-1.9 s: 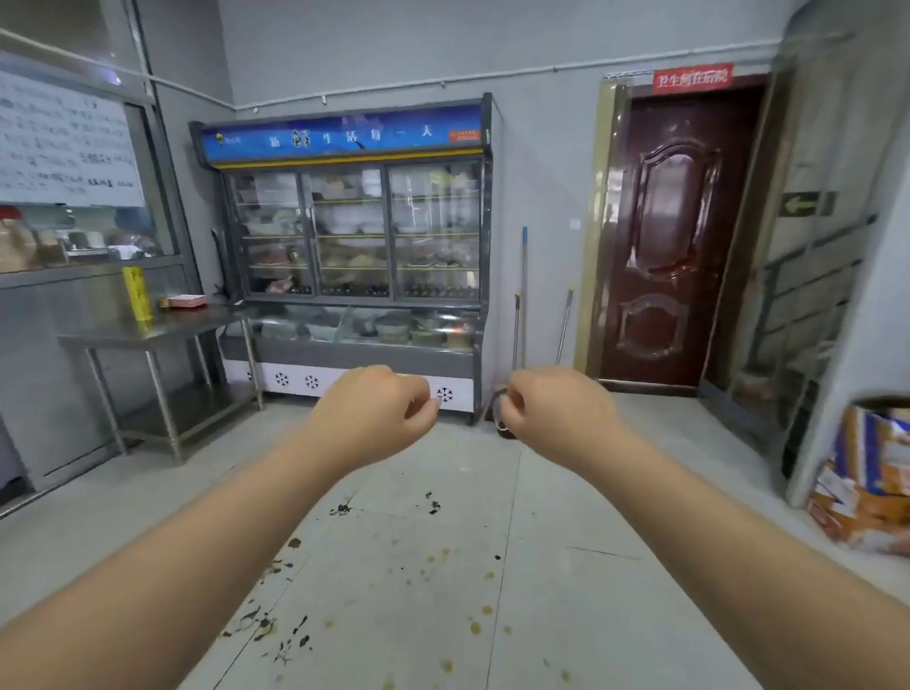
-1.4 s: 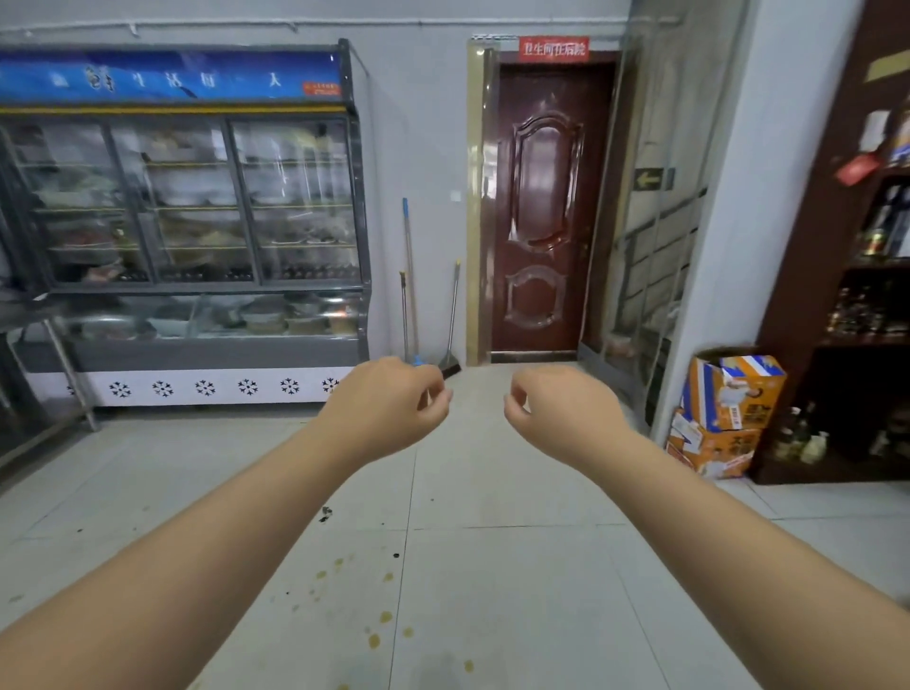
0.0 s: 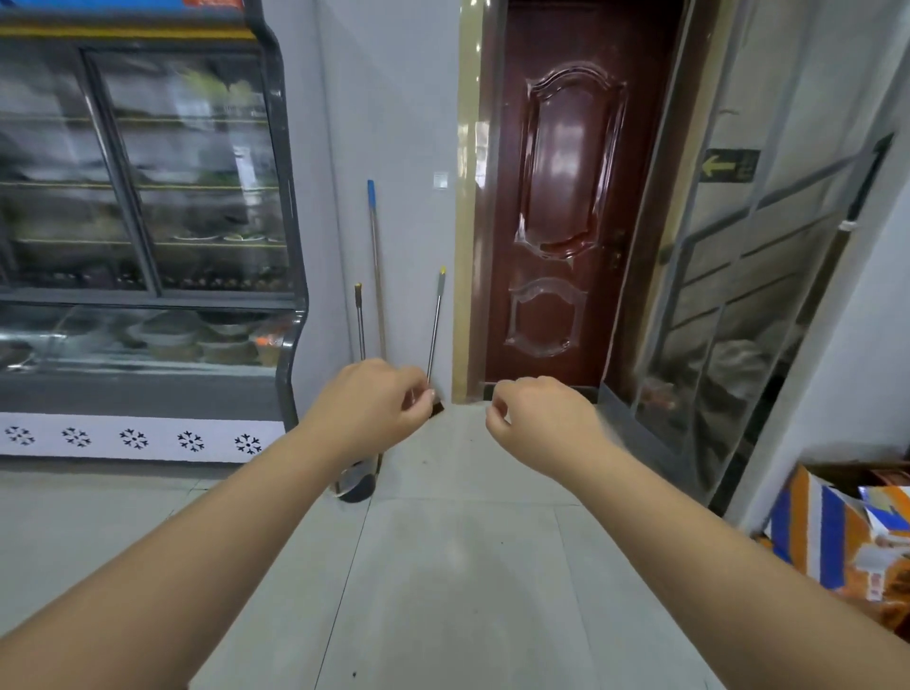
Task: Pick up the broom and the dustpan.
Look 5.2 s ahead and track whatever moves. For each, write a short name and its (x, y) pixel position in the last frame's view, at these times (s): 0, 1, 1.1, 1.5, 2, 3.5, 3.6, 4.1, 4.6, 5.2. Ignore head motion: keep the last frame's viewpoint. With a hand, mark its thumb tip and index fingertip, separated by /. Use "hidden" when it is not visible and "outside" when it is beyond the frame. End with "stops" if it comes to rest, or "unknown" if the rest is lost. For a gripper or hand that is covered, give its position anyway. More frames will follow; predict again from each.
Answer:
gray broom with yellow tip: (432, 349) (432, 349) (432, 349) (432, 349) (432, 349) (435, 344) (435, 345) (430, 343) (427, 331) (424, 327)
left hand: (432, 380)/(419, 395) (409, 270)/(406, 277) (411, 265)/(408, 272) (433, 262)/(430, 268) (445, 254)/(442, 259) (428, 299)/(427, 303) (428, 301)/(427, 306) (423, 301)/(421, 305) (428, 298)/(426, 302) (442, 295)/(435, 300)
right hand: (487, 395)/(497, 403) (436, 276)/(444, 280) (438, 272)/(445, 276) (458, 264)/(461, 269) (463, 253)/(464, 258) (435, 301)/(438, 307) (434, 303)/(436, 308) (428, 301)/(428, 304) (426, 288)/(429, 290) (430, 274)/(433, 274)

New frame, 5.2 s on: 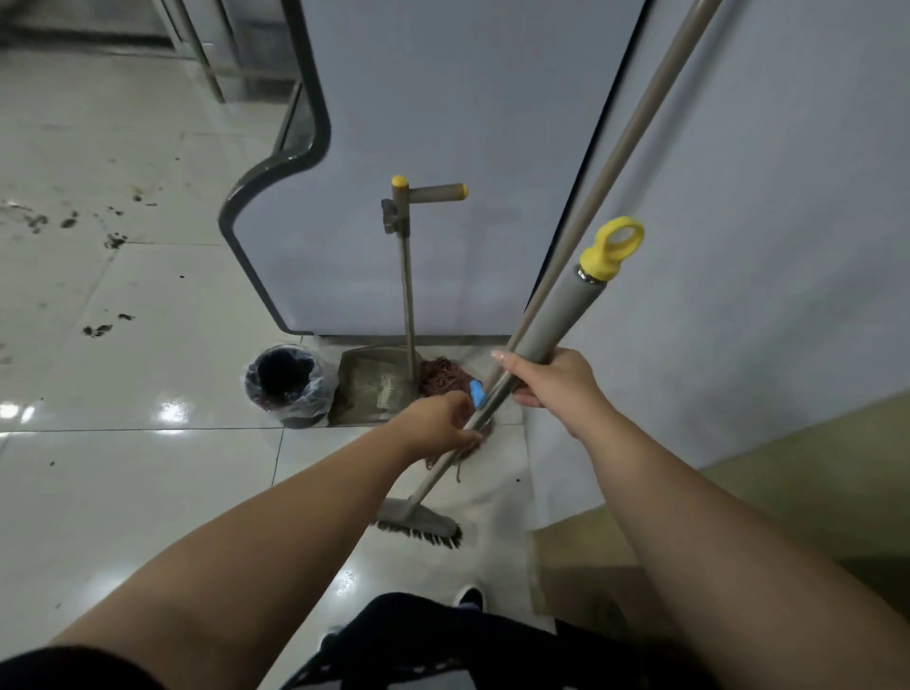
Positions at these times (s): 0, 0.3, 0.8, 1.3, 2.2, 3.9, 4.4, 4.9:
gray broom with yellow tip: (481, 414) (396, 434) (252, 419) (375, 412) (495, 392) (548, 362) (508, 429) (460, 513)
long-handled gray dustpan: (378, 381) (378, 381) (378, 381) (378, 381) (378, 381) (388, 419) (372, 462) (323, 550)
left hand: (479, 432)/(465, 413) (374, 454)/(354, 437) (196, 443)/(191, 461) (316, 428)/(305, 453) (477, 392)/(490, 372) (419, 286)/(422, 278) (314, 382)/(315, 377) (85, 493)/(126, 578)
right hand: (491, 350)/(507, 360) (371, 376)/(390, 391) (187, 350)/(207, 414) (236, 342)/(303, 356) (509, 327)/(544, 318) (578, 326)/(581, 341) unknown

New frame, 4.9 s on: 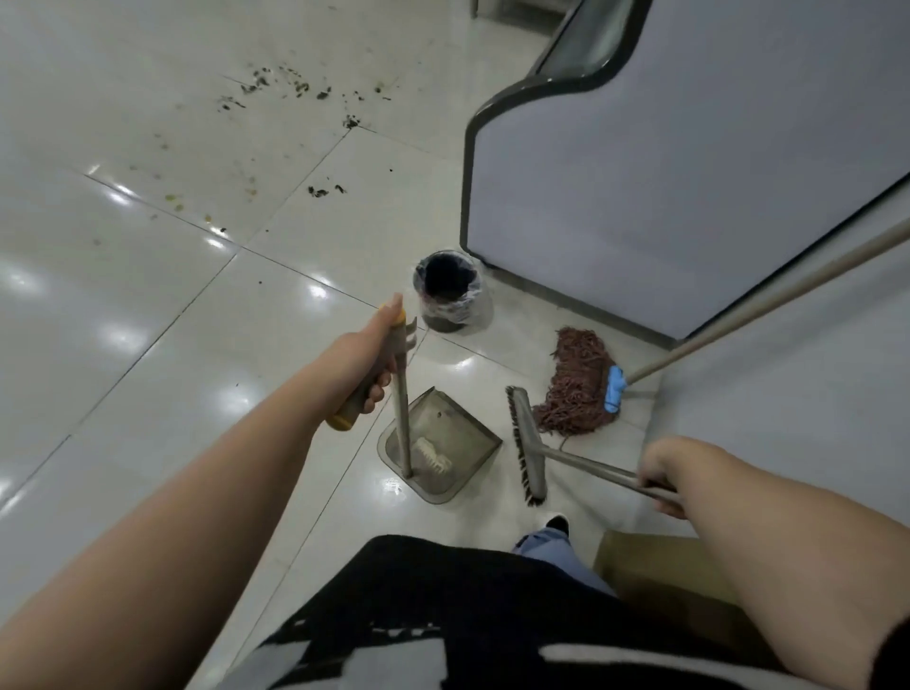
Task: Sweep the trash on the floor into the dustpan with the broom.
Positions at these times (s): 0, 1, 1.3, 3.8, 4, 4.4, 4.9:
gray broom with yellow tip: (604, 471) (285, 324) (272, 307) (198, 236) (182, 209) (199, 198) (193, 129)
long-handled gray dustpan: (434, 444) (242, 395) (239, 372) (196, 310) (193, 317) (195, 316) (203, 302)
left hand: (405, 290)/(397, 369) (15, 197)/(48, 273) (30, 141)/(42, 209) outside outside outside outside/(48, 44)
right hand: (645, 492)/(655, 506) (309, 345)/(307, 343) (301, 336)/(289, 330) (214, 239)/(190, 225) (200, 211)/(187, 205) (209, 202)/(196, 194) (205, 143)/(199, 118)

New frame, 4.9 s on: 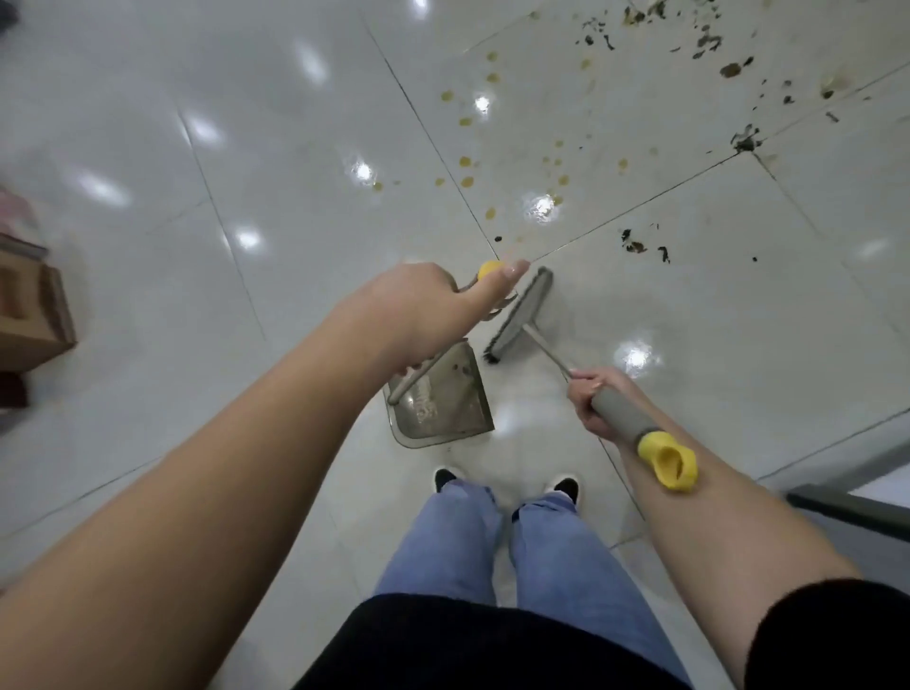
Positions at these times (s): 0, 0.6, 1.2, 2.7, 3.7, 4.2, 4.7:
gray broom with yellow tip: (562, 366) (492, 328) (607, 206) (615, 123) (537, 177) (581, 183) (645, 159)
long-handled gray dustpan: (438, 396) (308, 364) (492, 166) (485, 111) (477, 106) (480, 84) (496, 81)
left hand: (524, 261)/(443, 341) (307, 208)/(278, 293) (496, 17)/(457, 114) outside/(465, 51) outside/(485, 42) outside/(448, 54) outside/(447, 3)
right hand: (564, 379)/(584, 378) (512, 346)/(510, 336) (619, 210)/(632, 197) (650, 106)/(642, 111) (554, 185)/(558, 194) (613, 194)/(628, 198) (686, 175)/(705, 176)

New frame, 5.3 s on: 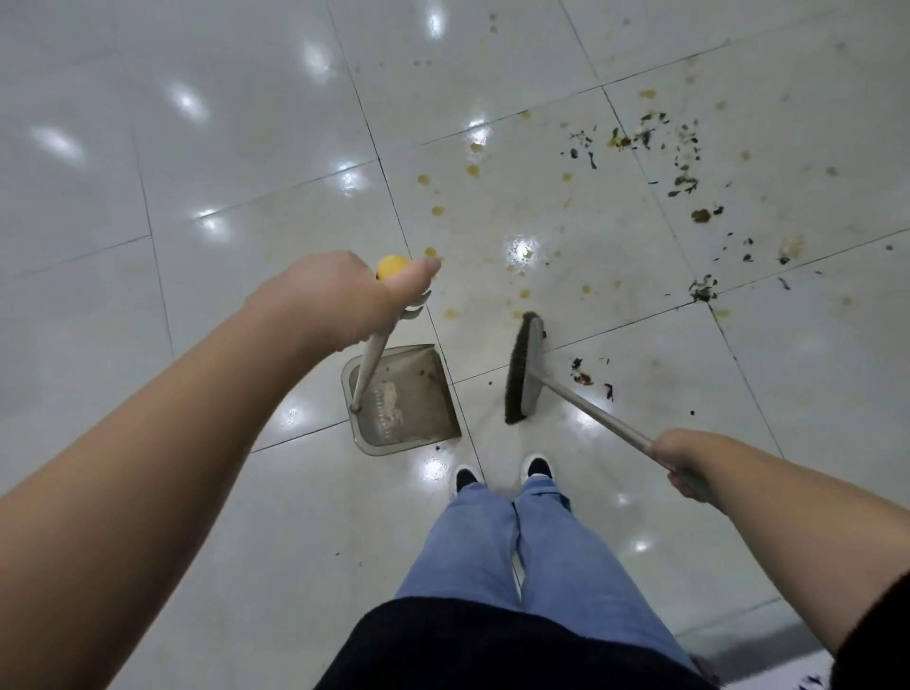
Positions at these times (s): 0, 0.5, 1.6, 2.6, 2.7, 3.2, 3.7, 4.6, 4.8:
gray broom with yellow tip: (604, 418) (582, 438) (843, 491) (715, 360) (693, 336) (642, 360) (639, 337) (690, 279) (725, 261)
long-handled gray dustpan: (398, 398) (432, 402) (747, 383) (673, 302) (643, 285) (550, 233) (518, 240) (668, 186) (709, 197)
left hand: (437, 260)/(376, 338) (537, 244)/(466, 315) (838, 252)/(766, 297) (743, 218)/(658, 271) (704, 189)/(622, 248) (621, 124)/(546, 186) (582, 106)/(507, 176) (710, 101)/(634, 169) (743, 91)/(679, 160)
right hand: (655, 449)/(666, 463) (632, 482)/(628, 493) (889, 578)/(867, 551) (714, 388)/(743, 383) (691, 362)/(723, 357) (635, 395)/(641, 388) (648, 385)/(652, 372) (708, 302)/(720, 300) (743, 293)/(771, 286)

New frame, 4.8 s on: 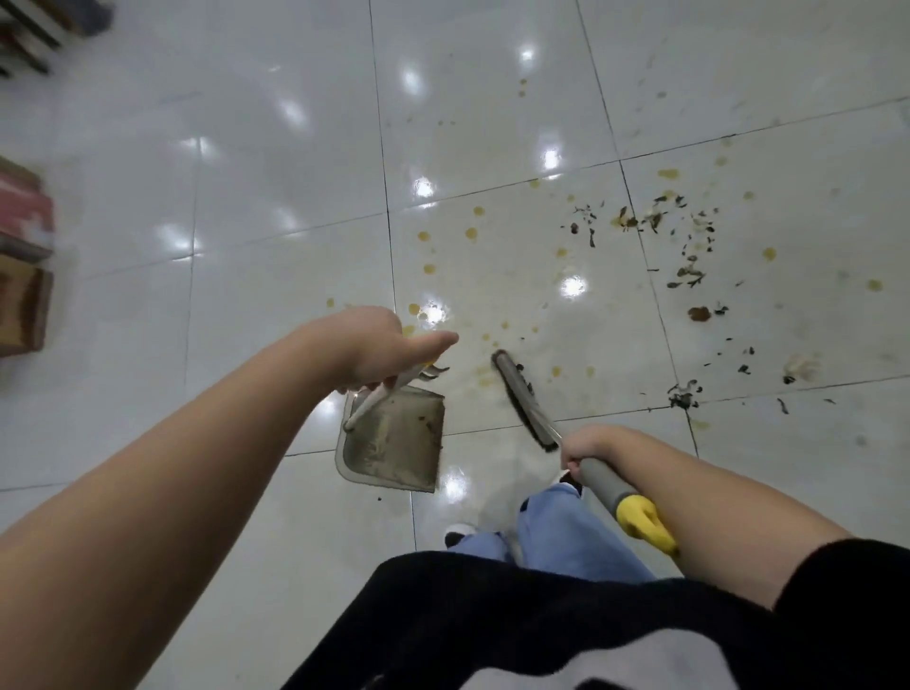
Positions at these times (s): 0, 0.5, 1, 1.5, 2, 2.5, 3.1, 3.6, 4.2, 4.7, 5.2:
gray broom with yellow tip: (555, 435) (627, 495) (857, 584) outside (811, 480) (596, 473) (617, 502) (495, 463) (604, 430) (556, 448) (788, 448)
long-handled gray dustpan: (390, 438) (429, 565) (603, 643) outside (907, 516) (498, 546) (414, 553) (381, 563) (401, 547) (421, 553) (618, 566)
left hand: (458, 335)/(385, 391) (398, 369)/(360, 458) (652, 415)/(561, 506) outside/(893, 452) (857, 400)/(745, 499) (395, 432)/(382, 534) (315, 414)/(318, 511) (324, 433)/(326, 529) (349, 411)/(346, 505) (391, 409)/(373, 508) (677, 318)/(594, 440)
right hand: (576, 469)/(575, 482) (651, 541)/(654, 536) (866, 630)/(888, 645) outside (815, 517)/(831, 523) (619, 498)/(628, 499) (642, 533)/(642, 538) (515, 483)/(517, 476) (621, 440)/(631, 440) (571, 460)/(582, 459) (815, 477)/(828, 465)

